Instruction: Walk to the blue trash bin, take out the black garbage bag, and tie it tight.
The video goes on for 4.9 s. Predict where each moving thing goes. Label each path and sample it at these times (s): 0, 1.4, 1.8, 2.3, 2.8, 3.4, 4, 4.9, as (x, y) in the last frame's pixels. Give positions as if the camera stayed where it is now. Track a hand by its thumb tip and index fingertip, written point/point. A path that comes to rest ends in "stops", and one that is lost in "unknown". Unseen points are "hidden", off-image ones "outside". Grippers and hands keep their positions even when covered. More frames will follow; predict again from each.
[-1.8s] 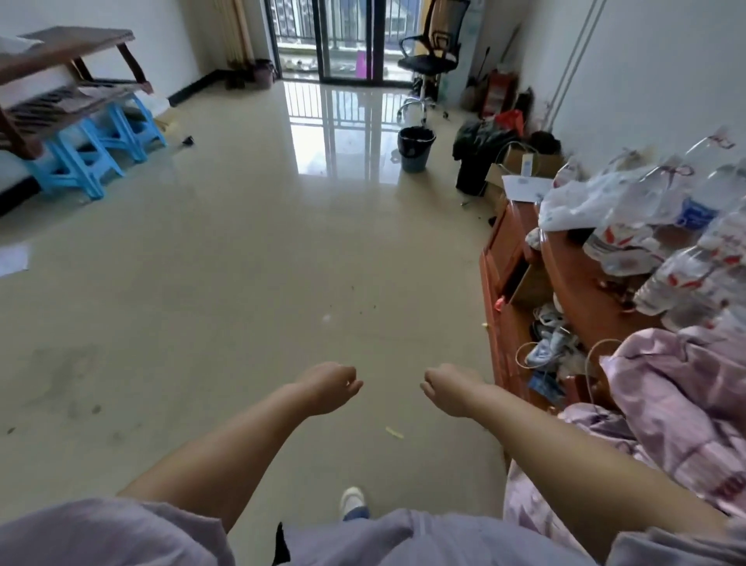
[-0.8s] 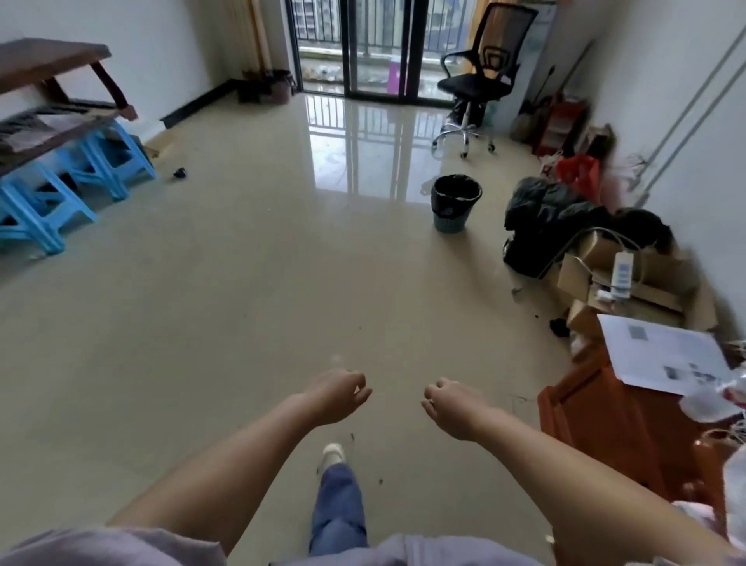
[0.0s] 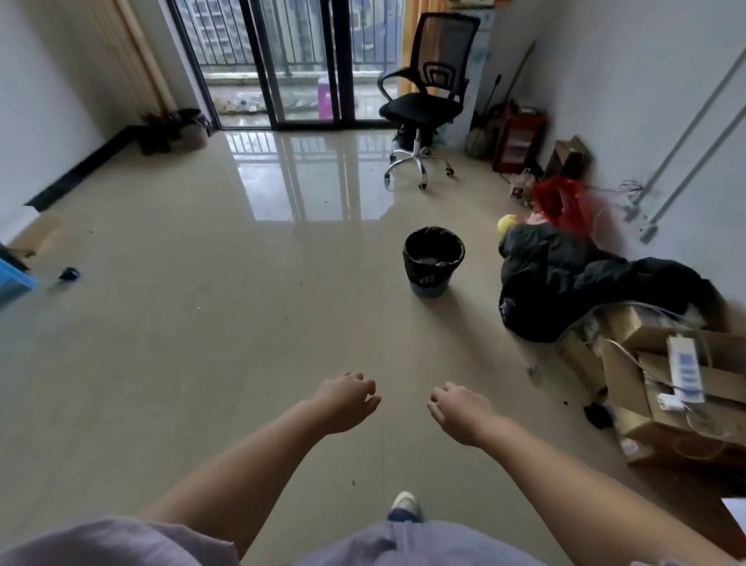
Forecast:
left hand: (379, 395)/(371, 391) (397, 203)/(393, 209) (405, 235)/(404, 236) (413, 235)/(413, 245) (407, 236)/(408, 239) (413, 229)/(412, 229) (429, 241)/(432, 240) (425, 234)/(430, 237)
right hand: (427, 400)/(435, 403) (433, 216)/(436, 226) (436, 251)/(438, 257) (451, 261)/(464, 261) (448, 260)/(453, 273) (452, 257)/(450, 255) (420, 247)/(431, 233) (439, 246)/(446, 236)

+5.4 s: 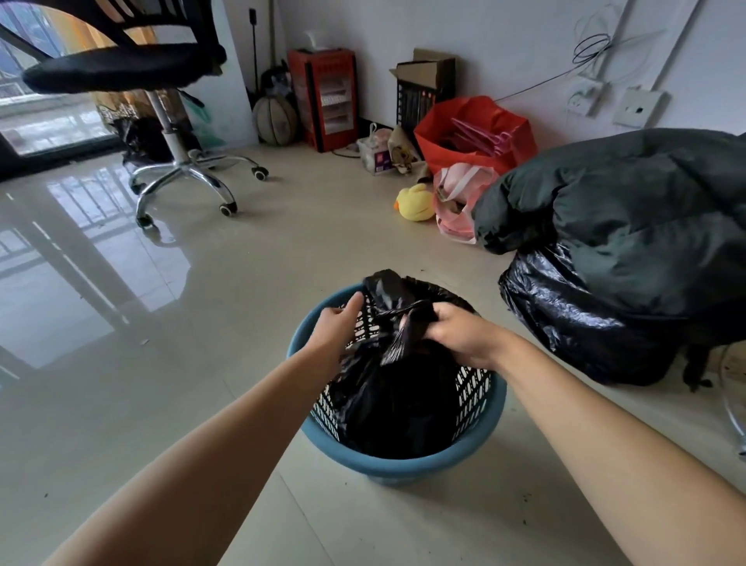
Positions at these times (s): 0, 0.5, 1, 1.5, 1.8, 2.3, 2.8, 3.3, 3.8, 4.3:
black garbage bag: (399, 371) (405, 377) (402, 380) (403, 332) (401, 247) (421, 218) (463, 303) (466, 396) (439, 375) (438, 363)
blue plastic mesh trash bin: (396, 403) (396, 403) (396, 403) (391, 406) (338, 330) (321, 315) (295, 311) (315, 299) stops
left hand: (362, 294)/(364, 316) (373, 312)/(398, 302) (390, 308)/(402, 285) (304, 361)/(317, 339) (286, 337)/(277, 317) (285, 331)/(267, 315) (260, 339)/(235, 338) (379, 270)/(360, 244) (402, 279)/(415, 268) (355, 196)/(372, 186)
right hand: (398, 333)/(397, 333) (427, 331)/(419, 324) (427, 330)/(416, 334) (423, 259)/(412, 241) (470, 200)/(464, 173) (508, 154)/(517, 124) (487, 217)/(482, 192) (451, 323)/(440, 322) (514, 309)/(497, 290) (546, 283)/(559, 290)

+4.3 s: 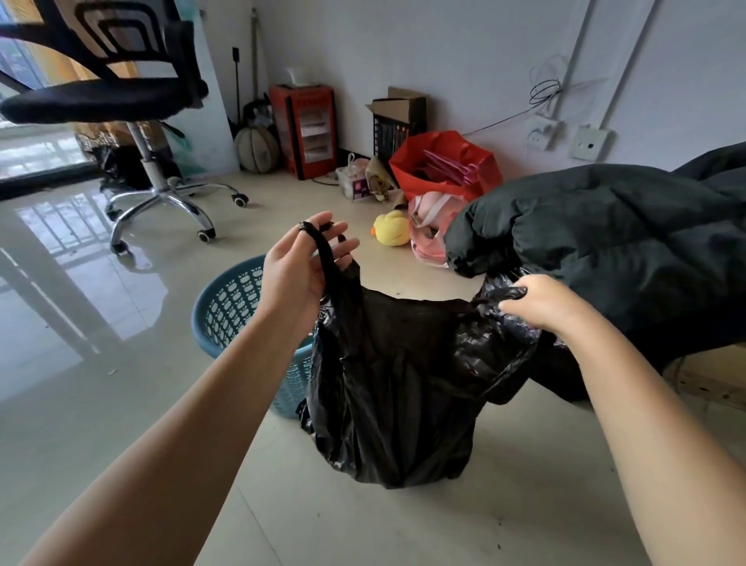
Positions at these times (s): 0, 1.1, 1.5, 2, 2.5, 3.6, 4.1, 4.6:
black garbage bag: (402, 385) (422, 388) (417, 411) (406, 457) (399, 457) (390, 416) (389, 456) (392, 470)
left hand: (318, 227)/(333, 218) (362, 251)/(387, 230) (431, 296)/(422, 250) (403, 348)/(406, 353) (396, 330)/(398, 339) (346, 300)/(330, 331) (256, 371)/(230, 392) (316, 388)/(304, 398)
right hand: (503, 306)/(514, 312) (426, 304)/(420, 267) (413, 269)/(400, 312) (416, 338)/(413, 360) (397, 349)/(384, 311) (495, 336)/(488, 330) (538, 392)/(528, 373) (498, 333)/(498, 340)

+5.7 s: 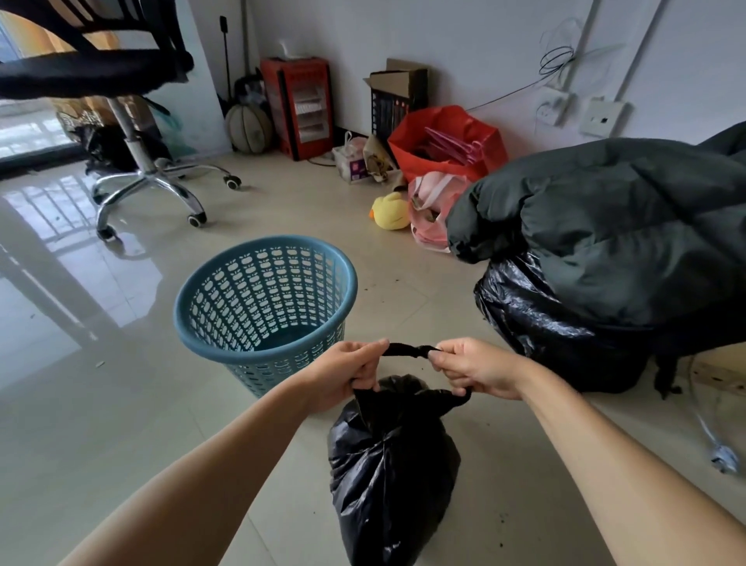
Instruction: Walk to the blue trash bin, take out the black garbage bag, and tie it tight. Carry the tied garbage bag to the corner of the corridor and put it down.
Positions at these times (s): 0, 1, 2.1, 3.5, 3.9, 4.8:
black garbage bag: (393, 469) (678, 42) hidden hidden hidden hidden
left hand: (389, 343)/(370, 364) outside unknown
right hand: (425, 354)/(439, 368) outside unknown

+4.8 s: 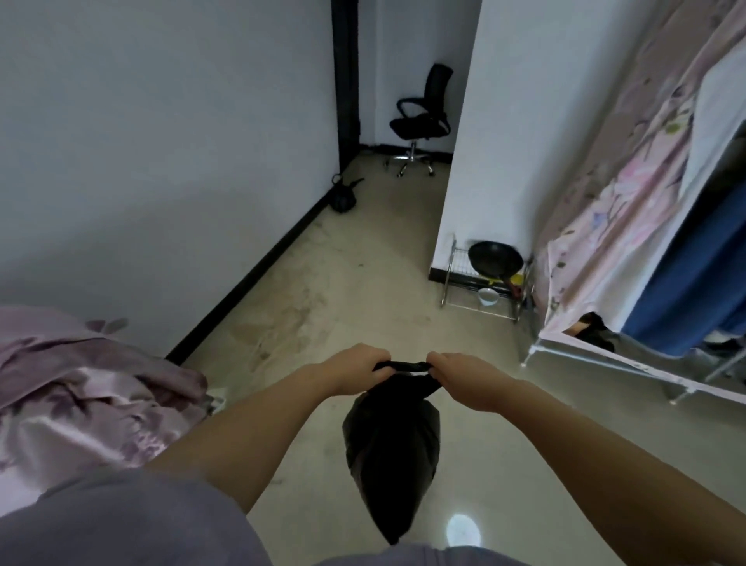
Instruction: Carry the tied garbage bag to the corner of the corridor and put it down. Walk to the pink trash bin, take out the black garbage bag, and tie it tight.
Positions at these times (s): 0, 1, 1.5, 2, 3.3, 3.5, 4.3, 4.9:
black garbage bag: (392, 453) (369, 250) (376, 204) (354, 179) (327, 210) (326, 221) stops
left hand: (393, 366)/(381, 375) (367, 180)/(363, 183) (365, 143)/(361, 148) (350, 122)/(347, 124) (300, 142)/(297, 148) (297, 146)/(296, 149) (309, 131)/(307, 134) (309, 129)/(304, 134)
right hand: (433, 369)/(437, 375) (383, 176)/(387, 181) (375, 136)/(378, 142) (359, 118)/(362, 122) (325, 169)/(328, 170) (324, 181)/(327, 185) (325, 134)/(330, 130) (313, 125)/(309, 130)

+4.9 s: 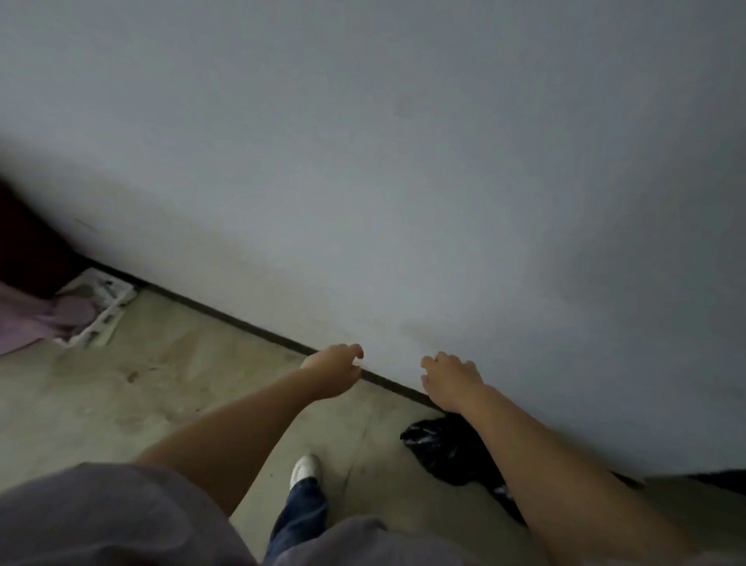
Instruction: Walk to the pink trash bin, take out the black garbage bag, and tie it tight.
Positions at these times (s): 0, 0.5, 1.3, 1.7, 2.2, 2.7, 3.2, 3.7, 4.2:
left hand: (359, 363)/(360, 352) (98, 514)/(101, 495) outside outside outside outside outside outside outside
right hand: (428, 372)/(425, 363) (203, 442)/(212, 426) outside outside outside outside outside outside outside

